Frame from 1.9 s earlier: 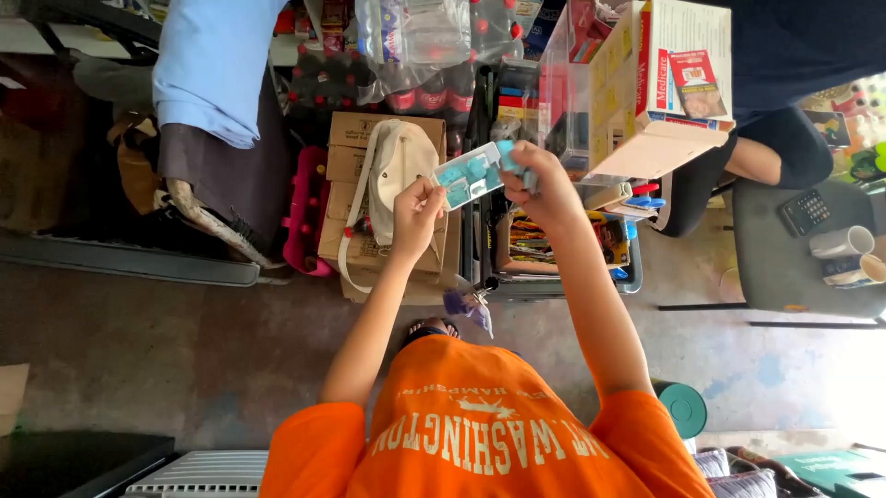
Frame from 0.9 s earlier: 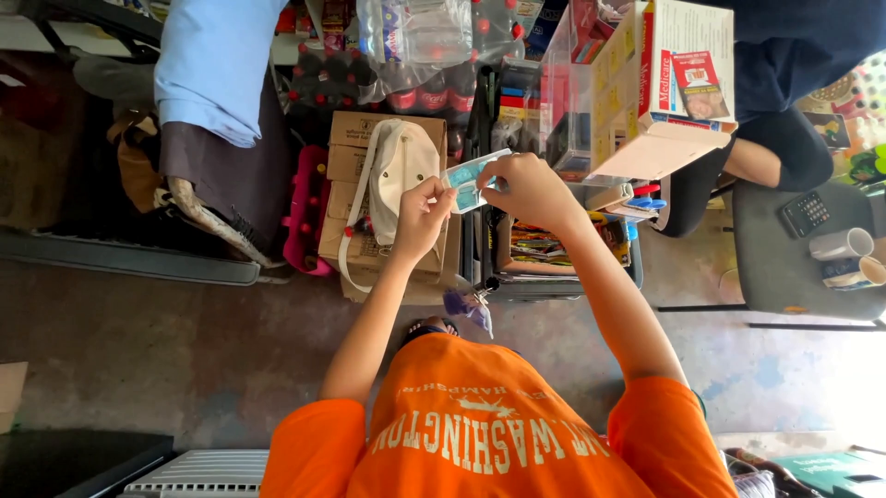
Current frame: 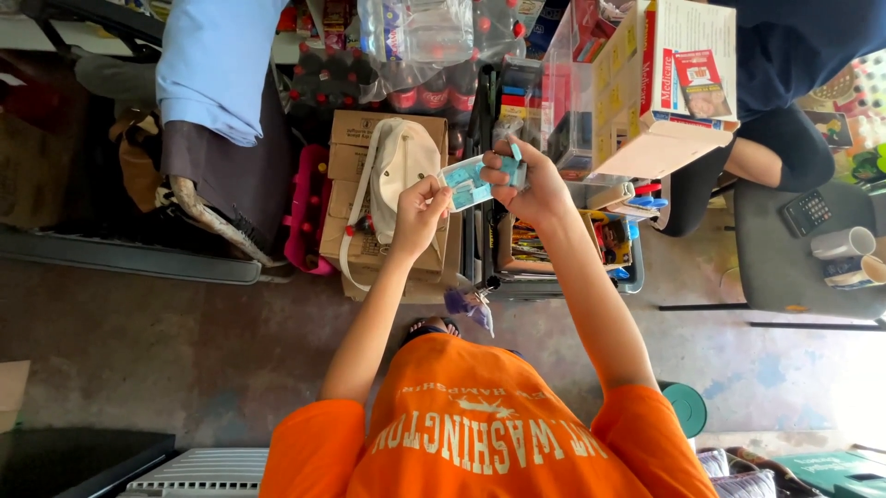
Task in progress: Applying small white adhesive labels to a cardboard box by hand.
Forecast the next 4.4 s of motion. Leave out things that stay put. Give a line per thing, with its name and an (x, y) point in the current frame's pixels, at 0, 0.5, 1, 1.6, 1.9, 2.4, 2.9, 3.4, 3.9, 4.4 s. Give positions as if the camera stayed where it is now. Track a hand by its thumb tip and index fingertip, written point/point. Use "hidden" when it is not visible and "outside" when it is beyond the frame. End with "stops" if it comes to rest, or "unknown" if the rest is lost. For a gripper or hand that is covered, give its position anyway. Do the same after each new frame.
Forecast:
small clear plastic tub: (471, 181) (472, 180) (472, 188) (487, 180) (523, 136) (710, 82) stops
bunch of small teal packets: (514, 166) hidden hidden (542, 168) (601, 208) (646, 244) (611, 178) (531, 178) (499, 171) (489, 182)
left hand: (451, 187)/(446, 205) (450, 186)/(443, 205) (469, 194)/(458, 212) (457, 188)/(451, 204) (484, 138)/(479, 160) (692, 55)/(661, 79) (569, 155)/(600, 167) (544, 152)/(539, 165) (501, 151)/(506, 151) (483, 148)/(500, 138)
right hand: (507, 142)/(506, 150) (491, 158)/(501, 165) (469, 204)/(468, 201) (540, 141)/(532, 144) (598, 184)/(597, 179) (660, 215)/(660, 214) (625, 158)/(615, 174) (545, 171)/(518, 169) (542, 168)/(470, 133) (512, 152)/(490, 127)

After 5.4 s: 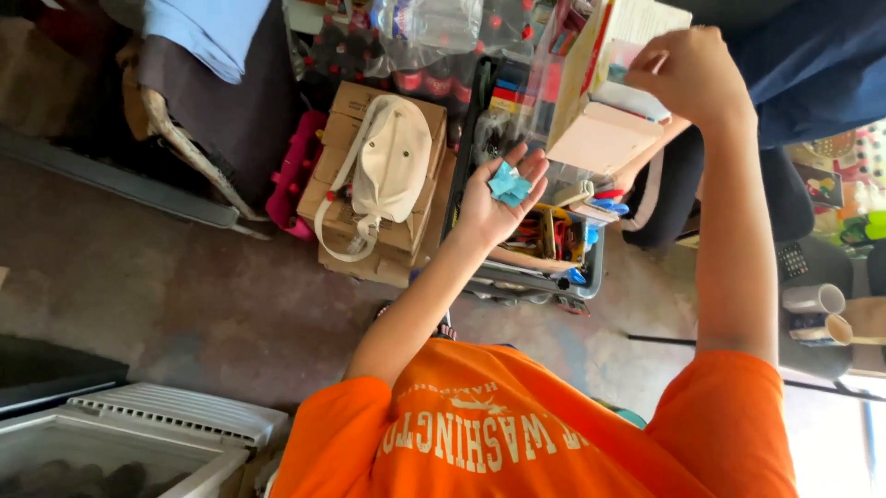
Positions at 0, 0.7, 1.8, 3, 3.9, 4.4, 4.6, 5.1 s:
bunch of small teal packets: (508, 185) (537, 189) (525, 180) (513, 180) (516, 173) stops
left hand: (504, 158)/(524, 148) (540, 157)/(563, 152) (523, 150)/(543, 141) (508, 156)/(529, 142) (511, 148)/(533, 134) (513, 148)/(535, 134) stops
right hand: (631, 74)/(637, 75) (577, 167)/(569, 152) (643, 93)/(651, 90) (635, 80)/(630, 89) (613, 81)/(619, 75) (652, 53)/(656, 61) (662, 48)/(662, 56) (552, 151)/(556, 152)

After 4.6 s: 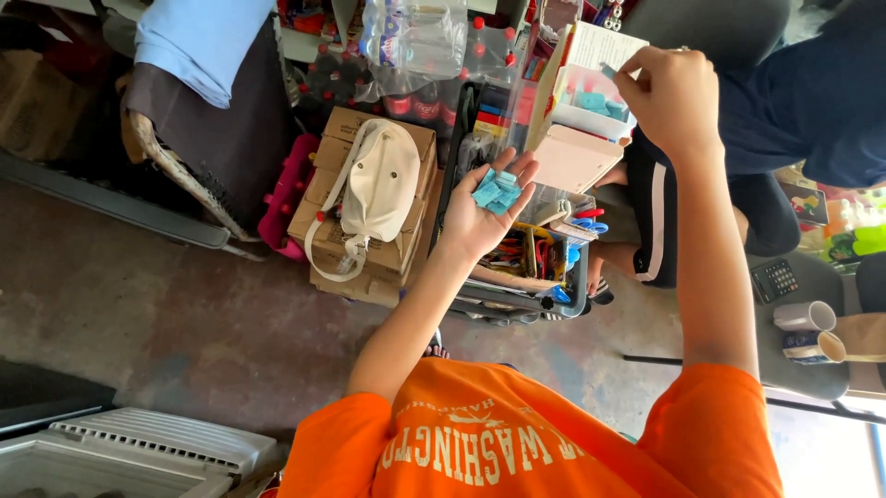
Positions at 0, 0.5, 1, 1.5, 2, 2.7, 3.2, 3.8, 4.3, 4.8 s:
right hand: (626, 72)/(627, 79) (522, 169)/(527, 169) (608, 87)/(602, 85) (601, 98)/(596, 98) (530, 153)/(531, 150) (605, 78)/(605, 92) (609, 80)/(612, 89) (503, 178)/(520, 176) (595, 103)/(598, 97) (560, 102)/(559, 96)

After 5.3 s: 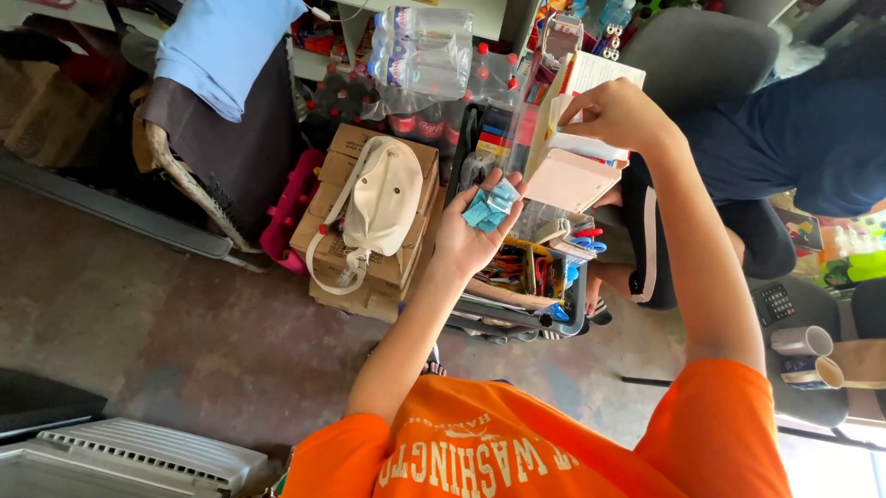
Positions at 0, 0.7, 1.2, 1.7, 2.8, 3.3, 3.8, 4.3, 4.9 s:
bunch of small teal packets: (490, 206) (486, 203) (489, 201) (487, 199) (491, 199) (497, 197) (500, 198) (500, 206) (513, 197)
left hand: (479, 188)/(499, 172) (481, 181)/(502, 165) (479, 184)/(497, 167) (477, 181)/(496, 165) (480, 182)/(500, 165) (487, 179)/(507, 162) (491, 179)/(511, 162) (511, 178)/(521, 175) (506, 176)/(525, 159)
right hand: (564, 126)/(563, 127) (490, 231)/(490, 221) (591, 118)/(588, 120) (573, 123)/(573, 130) (586, 139)/(599, 130) (594, 120)/(602, 121) (582, 137)/(575, 132) (506, 173)/(491, 169) (523, 222)/(530, 217)

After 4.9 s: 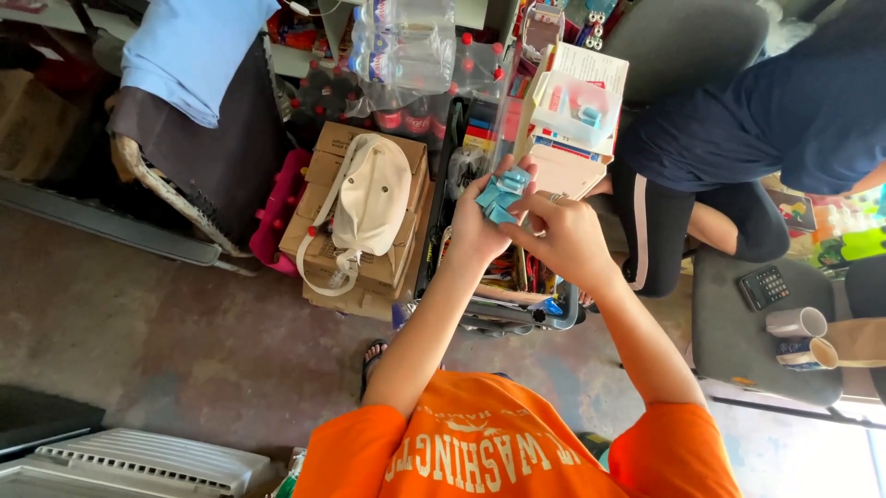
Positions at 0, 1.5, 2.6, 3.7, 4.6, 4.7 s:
bunch of small teal packets: (501, 195) (474, 199) (476, 198) hidden (494, 215) (494, 216)
left hand: (492, 174)/(512, 155) (464, 181)/(481, 160) (466, 180)/(482, 160) (477, 169)/(497, 147) (494, 180)/(491, 200) (495, 184)/(495, 195)
right hand: (510, 224)/(517, 218) (553, 113)/(542, 112) (544, 123)/(558, 114) (462, 221)/(480, 197) (485, 182)/(499, 184) (481, 183)/(497, 187)

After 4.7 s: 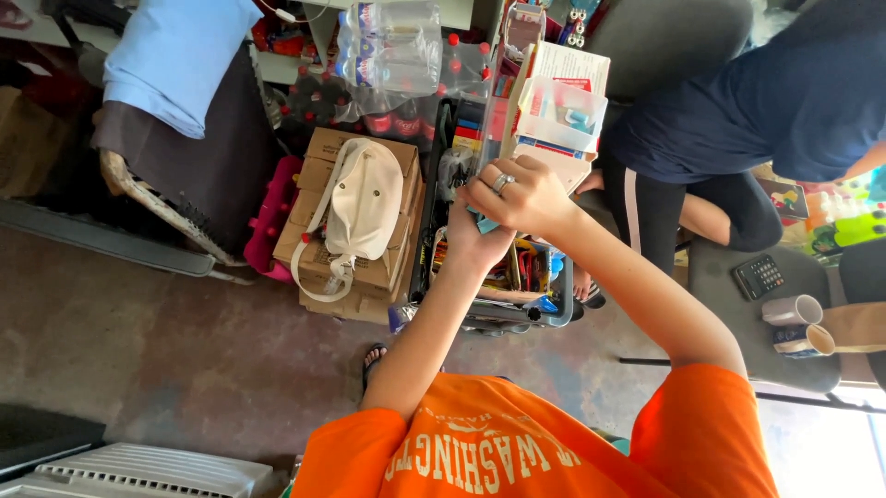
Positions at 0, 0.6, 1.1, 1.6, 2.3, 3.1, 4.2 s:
bunch of small teal packets: (483, 219) (482, 202) (479, 200) (477, 208) (475, 225) (475, 231) (473, 209)
left hand: (483, 187)/(483, 197) (472, 183)/(486, 161) (469, 182)/(484, 160) (467, 188)/(482, 168) (467, 191)/(467, 201) (474, 184)/(485, 176) (464, 185)/(480, 167)
right hand: (466, 187)/(483, 190) (544, 143)/(564, 125) (561, 108)/(581, 138) (567, 112)/(578, 107) (457, 234)/(452, 229) (464, 223)/(452, 231) (597, 120)/(582, 118)

